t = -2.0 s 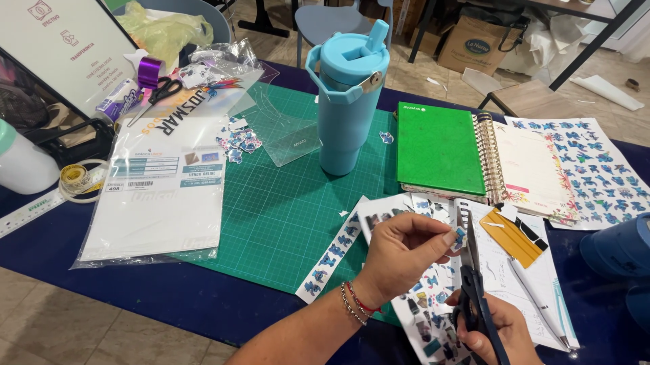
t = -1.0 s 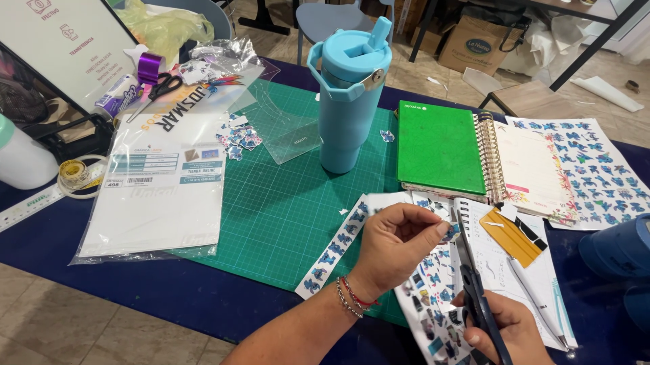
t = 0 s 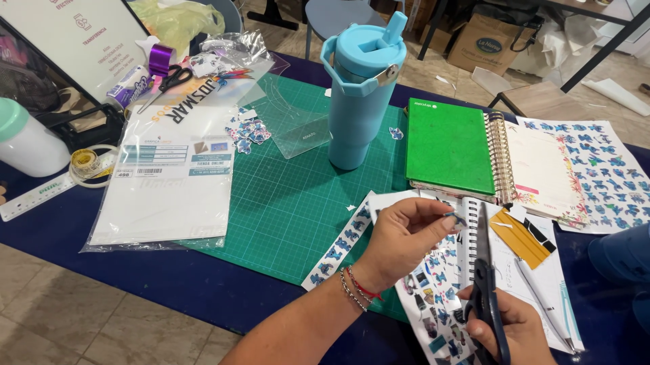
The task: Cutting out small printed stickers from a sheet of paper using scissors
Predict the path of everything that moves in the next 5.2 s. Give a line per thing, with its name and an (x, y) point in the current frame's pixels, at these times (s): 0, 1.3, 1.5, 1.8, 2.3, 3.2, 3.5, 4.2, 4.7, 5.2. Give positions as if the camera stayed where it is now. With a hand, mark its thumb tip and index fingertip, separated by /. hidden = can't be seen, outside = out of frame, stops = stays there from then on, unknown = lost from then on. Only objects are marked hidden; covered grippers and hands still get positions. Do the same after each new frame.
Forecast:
small blue cartoon sticker: (456, 219) (472, 243) (473, 243) (471, 242) (468, 236) (466, 238) (467, 238) (463, 238) (464, 236) (471, 237)
left hand: (451, 223)/(449, 213) (472, 249)/(463, 241) (473, 252)/(464, 241) (471, 250)/(463, 239) (464, 241)/(464, 230) (462, 240)/(463, 230) (462, 241)/(463, 231) (460, 236)/(456, 228) (460, 237)/(456, 226) (466, 243)/(457, 236)
right hand: (471, 323)/(462, 297) (470, 332)/(452, 295) (471, 329)/(453, 292) (476, 332)/(454, 296) stops

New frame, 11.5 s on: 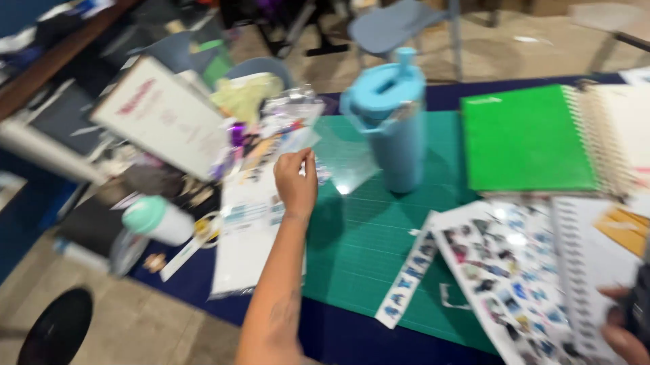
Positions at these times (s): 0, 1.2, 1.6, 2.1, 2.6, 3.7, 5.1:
large dark-handled scissors: (640, 299) (644, 281) (599, 303) (608, 303) (594, 296) (597, 308) (600, 312)
small blue cartoon sticker: hidden hidden hidden hidden (559, 265) (563, 269) (564, 278)
short strip of blue stickers: hidden (527, 239) (600, 234) (625, 256) (616, 255) hidden hidden
left hand: (316, 160)/(316, 157) (513, 240)/(502, 211) (546, 240)/(547, 229) (571, 266)/(572, 253) (558, 270)/(560, 257) (561, 275)/(547, 264) (558, 281)/(550, 277)
right hand: (610, 331)/(607, 295) (642, 344)/(585, 295) outside/(558, 300) outside/(571, 301) (601, 364)/(572, 313) outside/(563, 315) outside/(572, 329)

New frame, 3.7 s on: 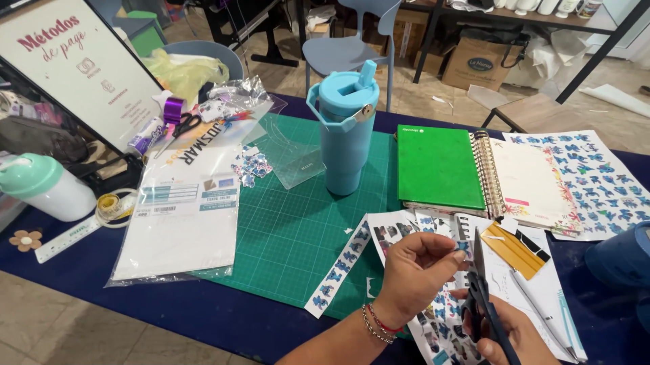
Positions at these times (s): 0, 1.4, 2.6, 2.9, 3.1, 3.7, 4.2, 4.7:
left hand: (462, 255)/(453, 247) (461, 256)/(456, 253) (464, 257)/(459, 253) (466, 258)/(460, 255) (465, 258)/(460, 255) (454, 247)/(453, 247) (459, 254)/(458, 253) (465, 259)/(464, 260)
right hand: (481, 340)/(455, 295) (487, 342)/(460, 305) (479, 336)/(466, 316) stops

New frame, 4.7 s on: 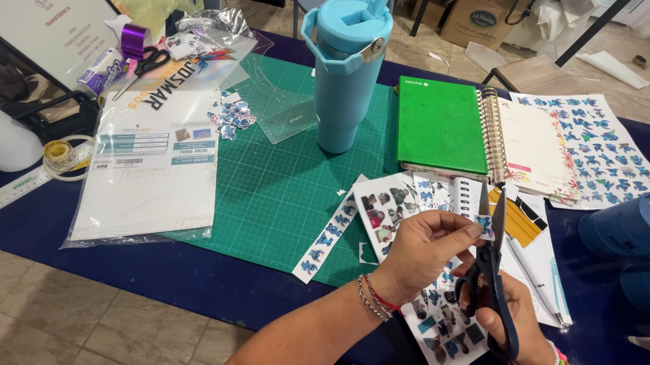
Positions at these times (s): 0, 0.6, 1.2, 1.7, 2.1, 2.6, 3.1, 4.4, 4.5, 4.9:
small blue cartoon sticker: (484, 226) (475, 221) (472, 214) (471, 219) (470, 218) (473, 216) (466, 215) (459, 204) (456, 204) (464, 212)
left hand: (478, 230)/(475, 232) (467, 221)/(464, 219) (462, 216)/(462, 209) (462, 215)/(462, 211) (464, 216)/(463, 211) (465, 218)/(464, 211) (470, 227)/(467, 210) (449, 205)/(449, 195) (448, 202)/(450, 193) (458, 215)/(458, 198)
right hand: (482, 312)/(465, 286) (481, 312)/(463, 282) (486, 309)/(474, 296) (488, 313)/(465, 285) (487, 311)/(481, 307) (486, 309)/(470, 291) (484, 311)/(466, 284) (479, 313)/(461, 287) stops

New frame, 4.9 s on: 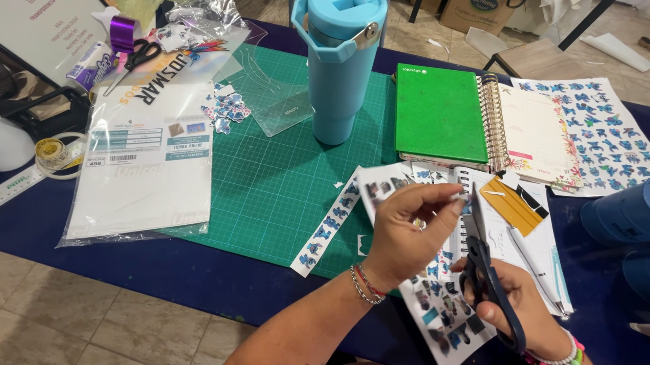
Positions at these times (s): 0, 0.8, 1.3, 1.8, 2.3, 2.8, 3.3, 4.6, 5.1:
small blue cartoon sticker: (464, 203) (468, 206) (472, 207) (464, 208) (469, 214) (472, 215) (468, 211) (465, 204) (470, 210)
left hand: (458, 206)/(458, 189) (461, 208)/(454, 201) (465, 212)/(454, 206) (456, 206)/(459, 195) (461, 209)/(459, 204) (465, 214)/(461, 205) (463, 211)/(461, 204) (459, 210)/(460, 198) (462, 211)/(458, 199)
right hand: (480, 306)/(461, 281) (481, 304)/(460, 275) (479, 303)/(459, 270) (483, 305)/(456, 268) (481, 311)/(457, 280) (481, 307)/(465, 283) (479, 305)/(458, 272) (478, 302)/(463, 285) (487, 309)/(452, 272)

